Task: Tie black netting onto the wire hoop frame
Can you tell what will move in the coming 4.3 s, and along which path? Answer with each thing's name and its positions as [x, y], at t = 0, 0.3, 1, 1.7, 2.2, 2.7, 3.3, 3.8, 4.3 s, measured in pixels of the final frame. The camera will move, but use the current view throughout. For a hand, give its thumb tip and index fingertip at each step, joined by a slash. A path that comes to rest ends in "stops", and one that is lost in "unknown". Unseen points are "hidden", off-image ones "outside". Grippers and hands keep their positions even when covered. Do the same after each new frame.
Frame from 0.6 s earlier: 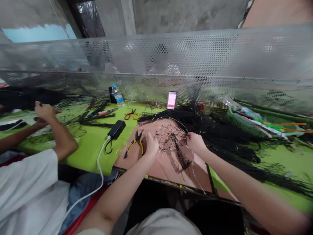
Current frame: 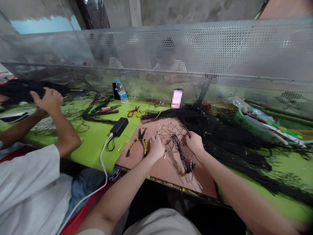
wire hoop with black netting: [174, 140] [176, 139] [192, 134] [191, 136] [196, 137] [200, 137] stops
long curved silver wire: [179, 121] [179, 113] [201, 95] [205, 102] [204, 106] [206, 107] stops
left hand: [162, 143]/[160, 135] [159, 133]/[160, 131] [164, 123]/[164, 119] [165, 125]/[163, 118] [169, 125]/[166, 120] [171, 123]/[167, 124] [170, 124]/[170, 121] stops
right hand: [187, 134]/[186, 135] [196, 131]/[194, 127] [224, 133]/[221, 128] [217, 142]/[229, 138] [224, 140]/[229, 148] [229, 140]/[235, 150] [229, 142]/[228, 138] [224, 142]/[228, 139] [227, 140]/[228, 138]

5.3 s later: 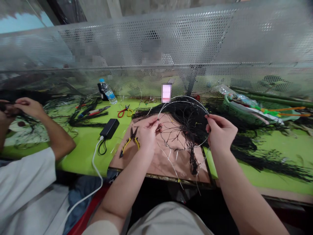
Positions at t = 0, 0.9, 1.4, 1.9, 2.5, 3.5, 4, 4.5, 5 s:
wire hoop with black netting: [183, 127] [177, 127] [175, 126] [167, 128] [164, 127] [152, 131] [157, 137] [163, 143] [170, 141]
long curved silver wire: [188, 97] [182, 100] [179, 100] [184, 94] [186, 91] [178, 85] [169, 110] [140, 129] [141, 137]
left hand: [160, 121]/[157, 119] [157, 123]/[153, 116] [155, 121]/[153, 116] [154, 122]/[152, 115] [152, 123]/[150, 114] [144, 125]/[139, 117] [148, 135]/[140, 128] [157, 153]/[153, 150] [162, 164]/[161, 154]
right hand: [208, 117]/[208, 115] [196, 115]/[197, 113] [195, 113]/[196, 111] [201, 114]/[202, 111] [203, 113]/[202, 110] [194, 107]/[196, 94] [166, 170]/[165, 158] [177, 162]/[173, 160] [191, 162]/[188, 164]

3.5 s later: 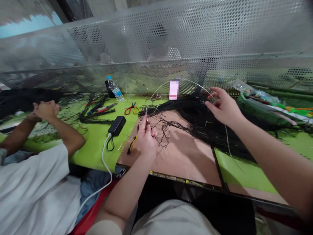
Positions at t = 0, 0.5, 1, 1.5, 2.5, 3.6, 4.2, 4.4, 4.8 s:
wire hoop with black netting: [159, 129] [164, 135] [171, 142] [177, 139] stops
long curved silver wire: [188, 80] [178, 107] [147, 127] [148, 135] [144, 140] [141, 139] stops
left hand: [151, 123]/[146, 115] [155, 133]/[147, 126] [165, 152]/[160, 148] [169, 163]/[169, 152] [189, 159]/[188, 161] [188, 156]/[187, 158] [187, 157]/[187, 158] [186, 157]/[187, 157] [180, 159]/[181, 158]
right hand: [205, 105]/[208, 90] [174, 170]/[173, 158] [185, 162]/[181, 160] [200, 163]/[197, 164] [203, 162]/[206, 170] [201, 157]/[202, 159] [201, 157]/[202, 162] [200, 157]/[200, 161] [200, 158]/[197, 157]

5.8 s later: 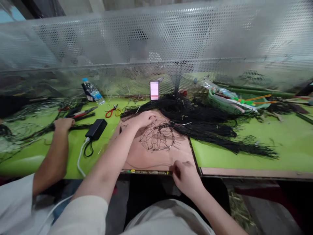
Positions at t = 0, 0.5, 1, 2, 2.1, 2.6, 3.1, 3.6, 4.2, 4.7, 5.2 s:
long curved silver wire: [144, 117] [151, 97] [148, 94] [138, 82] [137, 81] [133, 82] [133, 83] [123, 74] [148, 101] [148, 106] [128, 138]
bundle of black netting: [230, 146] [230, 146] [228, 136] [227, 88] [203, 81] [188, 96] [185, 100] [197, 106] stops
left hand: [155, 119]/[156, 118] [158, 95]/[158, 98] [148, 94]/[148, 96] [137, 83]/[138, 86] [137, 82]/[138, 85] [136, 84]/[138, 87] [140, 87]/[141, 91] [135, 82]/[135, 86] [152, 102]/[151, 105] [153, 109]/[155, 107] [133, 144]/[124, 133]
right hand: [178, 171]/[176, 173] [183, 154]/[183, 154] [213, 123]/[209, 122] [212, 86]/[214, 78] [196, 84]/[197, 78] [191, 90]/[188, 86] [189, 101]/[186, 93] [218, 94]/[214, 94] [184, 163]/[179, 168] [177, 153]/[174, 153] [180, 154]/[175, 154]

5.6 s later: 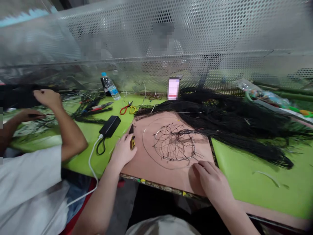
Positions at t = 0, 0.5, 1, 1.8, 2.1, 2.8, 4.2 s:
right hand: [198, 170]/[193, 167] [198, 171]/[193, 164] [194, 169]/[190, 164] [217, 182]/[215, 176] [214, 180]/[212, 174] [213, 179]/[210, 174] [203, 193]/[203, 192]

